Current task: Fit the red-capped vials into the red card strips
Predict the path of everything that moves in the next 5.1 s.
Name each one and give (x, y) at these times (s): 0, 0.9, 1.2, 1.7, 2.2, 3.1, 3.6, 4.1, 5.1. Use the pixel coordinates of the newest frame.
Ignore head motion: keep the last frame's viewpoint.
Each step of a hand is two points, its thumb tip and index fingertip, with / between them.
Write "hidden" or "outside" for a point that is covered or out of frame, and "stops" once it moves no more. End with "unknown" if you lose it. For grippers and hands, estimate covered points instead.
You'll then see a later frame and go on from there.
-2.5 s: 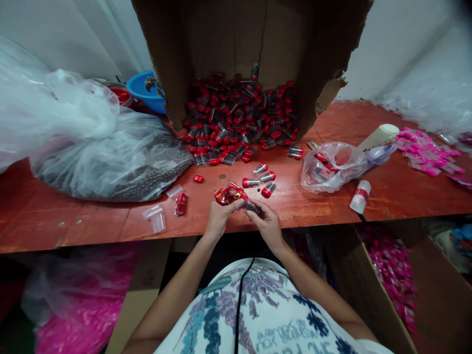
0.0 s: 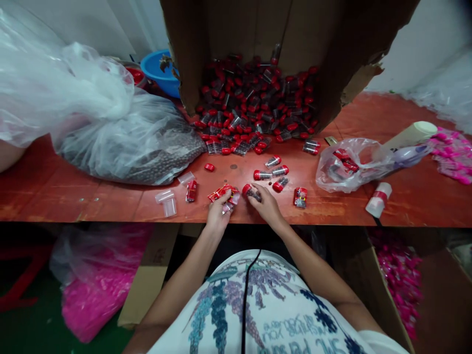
stack of red printed sleeves: (222, 196) (230, 190) (231, 191) (232, 191) (237, 192) (238, 193) (237, 194) (240, 197) (254, 198)
red-capped vial: (252, 193) (259, 204) (255, 207) (257, 204) (262, 202) (263, 203) (263, 201) (259, 200) (294, 199)
left hand: (232, 191)/(229, 190) (245, 188)/(240, 187) (245, 189)/(241, 188) (247, 192)/(243, 188) (256, 199)/(251, 192) (257, 201)/(250, 189) (257, 202)/(251, 193) (258, 204)/(253, 199) (268, 201)/(263, 196)
right hand: (250, 198)/(250, 184) (257, 210)/(257, 195) (258, 212)/(255, 197) (261, 209)/(260, 195) (264, 208)/(263, 195) (262, 209)/(260, 198) (264, 207)/(261, 199) (260, 211)/(260, 197) (271, 205)/(270, 194)

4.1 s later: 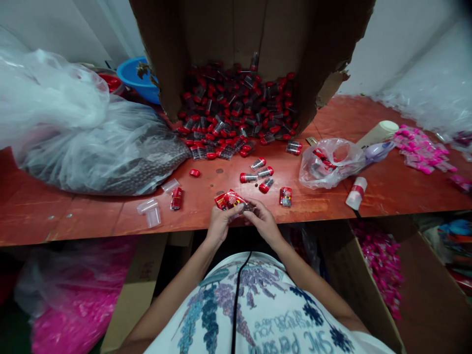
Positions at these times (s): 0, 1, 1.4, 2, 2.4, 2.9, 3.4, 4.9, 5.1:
stack of red printed sleeves: (225, 201) (240, 201) (235, 203) (226, 201) (224, 199) (226, 196) (227, 198) (231, 198) (231, 197)
red-capped vial: (243, 203) (278, 198) stops
red-capped vial: (266, 185) (266, 185) (266, 185) (261, 185) (252, 202) stops
left hand: (243, 207)/(238, 202) (253, 202)/(249, 199) (248, 203)/(244, 199) (233, 196)/(232, 194) (236, 194)/(233, 193) (243, 199)/(238, 197) (246, 204)/(236, 191) (247, 206)/(244, 200) (247, 206)/(242, 201)
right hand: (246, 213)/(245, 199) (256, 207)/(256, 195) (257, 201)/(249, 195) (265, 186)/(260, 183) (251, 208)/(247, 200) (248, 213)/(245, 202) (250, 214)/(246, 205) (252, 211)/(250, 201) (250, 213)/(250, 204)

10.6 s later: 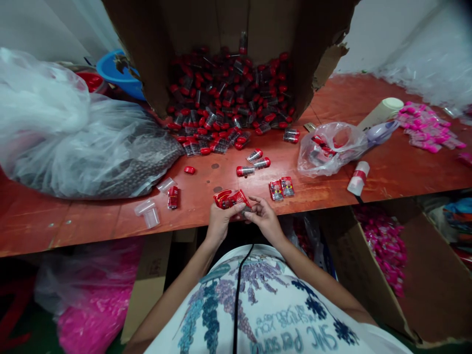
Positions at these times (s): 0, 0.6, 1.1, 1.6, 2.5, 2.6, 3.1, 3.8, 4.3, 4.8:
stack of red printed sleeves: (224, 200) (222, 200) (226, 199) (227, 198) (226, 200) (226, 200) (231, 204) (227, 199) (217, 203) (210, 204)
red-capped vial: (246, 203) (244, 206) (243, 204) (246, 201) (245, 203) (244, 203) (245, 204) (268, 187) stops
left hand: (244, 205)/(238, 200) (240, 205)/(236, 203) (243, 205)/(240, 204) (247, 205)/(242, 200) (242, 203)/(239, 202) (242, 204)/(240, 203) (248, 207)/(244, 208) (239, 199)/(236, 192) (231, 202)/(228, 199) (219, 201)/(217, 199)
right hand: (245, 214)/(248, 199) (242, 219)/(243, 199) (244, 218)/(244, 201) (247, 212)/(247, 197) (247, 217)/(249, 197) (246, 218)/(247, 198) (250, 216)/(250, 201) (265, 201)/(264, 188) (239, 200)/(232, 194) (248, 171)/(241, 165)

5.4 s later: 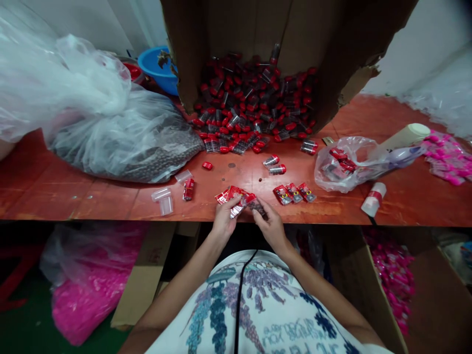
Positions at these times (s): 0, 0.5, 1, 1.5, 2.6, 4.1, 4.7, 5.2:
stack of red printed sleeves: (230, 198) (233, 198) (237, 197) (241, 200) (240, 197) (240, 194) (245, 198) (243, 200)
left hand: (242, 197)/(238, 195) (249, 200)/(242, 198) (256, 205)/(250, 196) (259, 210)/(255, 205) (259, 205)/(252, 197) (256, 198)/(250, 199) (263, 206)/(258, 204) (263, 209)/(257, 195)
right hand: (256, 212)/(255, 198) (258, 215)/(255, 202) (262, 215)/(258, 202) (263, 214)/(260, 205) (262, 214)/(260, 203) (264, 214)/(263, 204) (264, 216)/(264, 207) (266, 213)/(267, 207)

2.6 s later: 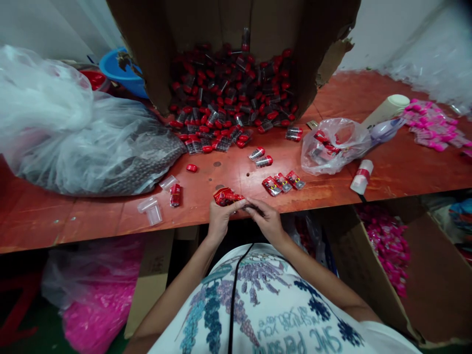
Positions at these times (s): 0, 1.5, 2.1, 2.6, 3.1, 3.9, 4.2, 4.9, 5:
right hand: (249, 211)/(246, 200) (251, 211)/(250, 200) (251, 212)/(251, 203) (253, 209)/(253, 203) (256, 203)/(254, 200) (250, 212)/(252, 205) (253, 209)/(253, 201) (252, 212)/(252, 195) (251, 213)/(251, 196)

